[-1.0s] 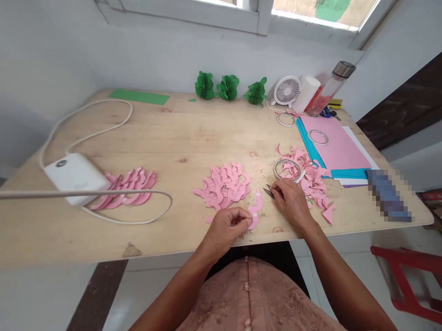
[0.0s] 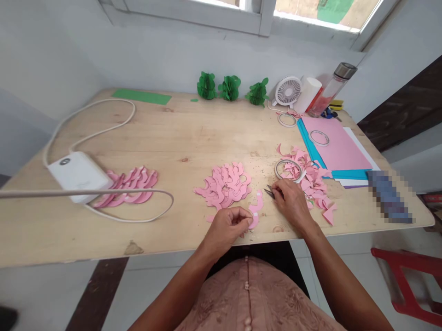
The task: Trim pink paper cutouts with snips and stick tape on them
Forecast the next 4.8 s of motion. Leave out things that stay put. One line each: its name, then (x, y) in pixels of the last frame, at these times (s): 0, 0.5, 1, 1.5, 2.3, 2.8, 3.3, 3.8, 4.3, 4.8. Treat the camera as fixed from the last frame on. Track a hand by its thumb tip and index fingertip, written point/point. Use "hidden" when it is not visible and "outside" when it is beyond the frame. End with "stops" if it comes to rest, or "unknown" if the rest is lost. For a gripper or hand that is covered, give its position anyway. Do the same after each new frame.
curved pink paper cutout: (256, 211) (255, 212) (254, 210) (256, 193) (258, 193) (258, 185) (259, 183) (255, 184) stops
blue-handled thread snips: (274, 195) (275, 195) (283, 201) stops
left hand: (254, 221)/(253, 227) (254, 221)/(252, 227) (254, 220)/(253, 224) (259, 204)/(258, 206) (262, 202)/(261, 202) (261, 204)/(260, 205) (261, 205)/(262, 204) (262, 206)/(262, 202) stops
right hand: (275, 190)/(274, 193) (276, 189)/(275, 194) (285, 185)/(283, 187) (278, 199)/(278, 202) (265, 201)/(265, 202) (265, 199)/(265, 201) (264, 200)/(265, 202) stops

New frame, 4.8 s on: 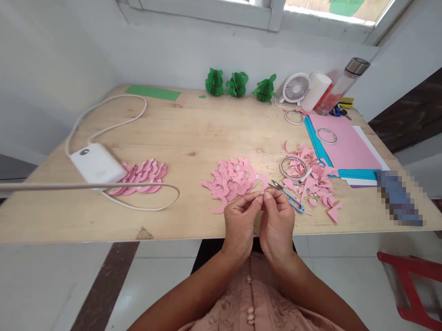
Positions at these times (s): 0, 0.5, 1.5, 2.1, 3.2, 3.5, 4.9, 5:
curved pink paper cutout: (257, 177) (256, 177) (257, 178) (260, 183) (257, 191) (254, 196) (259, 211) (260, 211)
left hand: (264, 199)/(265, 194) (264, 198)/(266, 194) (261, 197)/(260, 194) (264, 202)/(265, 201) (255, 194)/(252, 197) (252, 201)/(249, 204) (257, 214)/(255, 217) (257, 214)/(255, 217)
right hand: (266, 194)/(267, 195) (265, 194)/(266, 196) (269, 194)/(270, 191) (264, 196)/(266, 197) (261, 206)/(258, 205) (281, 197)/(278, 194) (284, 188)/(278, 188) (283, 187)/(277, 187)

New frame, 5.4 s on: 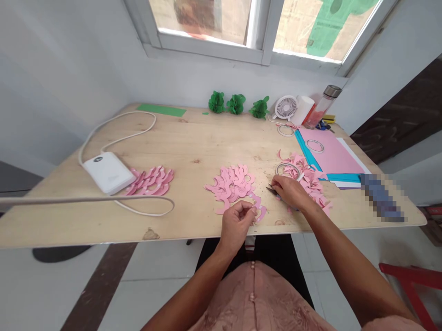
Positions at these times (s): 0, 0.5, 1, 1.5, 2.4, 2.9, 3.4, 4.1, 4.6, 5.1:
left hand: (257, 210)/(255, 212) (258, 210)/(256, 213) (257, 210)/(256, 213) (257, 209)/(255, 212) (260, 209)/(258, 214) (261, 206)/(259, 206) (264, 200)/(255, 201) (261, 210)/(257, 210) (262, 207)/(255, 207) (261, 207)/(253, 208)
right hand: (276, 187)/(274, 189) (276, 185)/(274, 189) (278, 186)/(276, 188) (279, 186)/(277, 188) (271, 215)/(271, 221) (267, 222)/(264, 227) (262, 223)/(256, 227) (270, 211)/(268, 214) stops

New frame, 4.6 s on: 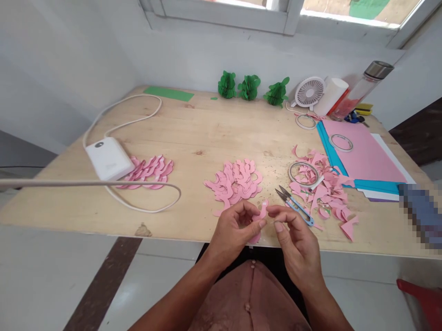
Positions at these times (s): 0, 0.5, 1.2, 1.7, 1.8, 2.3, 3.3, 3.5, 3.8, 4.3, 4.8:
right hand: (278, 224)/(275, 227) (279, 228)/(275, 230) (278, 228)/(274, 229) (277, 228)/(273, 229) (276, 227)/(272, 229) (275, 227)/(271, 228) (273, 233)/(269, 236) stops

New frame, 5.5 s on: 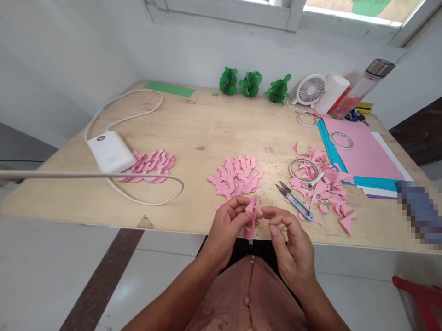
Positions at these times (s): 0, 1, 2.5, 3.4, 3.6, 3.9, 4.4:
curved pink paper cutout: (251, 216) (257, 206) (259, 218) (256, 213) stops
left hand: (258, 212)/(255, 207) (265, 205)/(261, 206) (264, 204)/(263, 203) stops
right hand: (273, 226)/(268, 228) (275, 211)/(272, 211) (267, 200)/(265, 202) (264, 200)/(262, 202) stops

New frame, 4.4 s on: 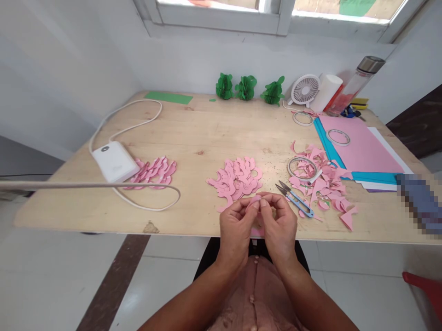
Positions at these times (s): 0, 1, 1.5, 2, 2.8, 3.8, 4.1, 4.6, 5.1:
curved pink paper cutout: (256, 213) (258, 218) (260, 220) (259, 225) (260, 224) (261, 218) stops
left hand: (262, 203)/(261, 201) (260, 204)/(260, 203) (261, 208)/(260, 204) (261, 218)/(260, 213) (261, 219)/(258, 228) (263, 212)/(258, 222) stops
right hand: (262, 200)/(261, 202) (265, 201)/(262, 199) (264, 200)/(262, 204) (261, 200)/(262, 205) (264, 200)/(261, 197) (293, 198)/(293, 195) (292, 199)/(293, 193) (291, 201)/(289, 194) (286, 199)/(286, 197)

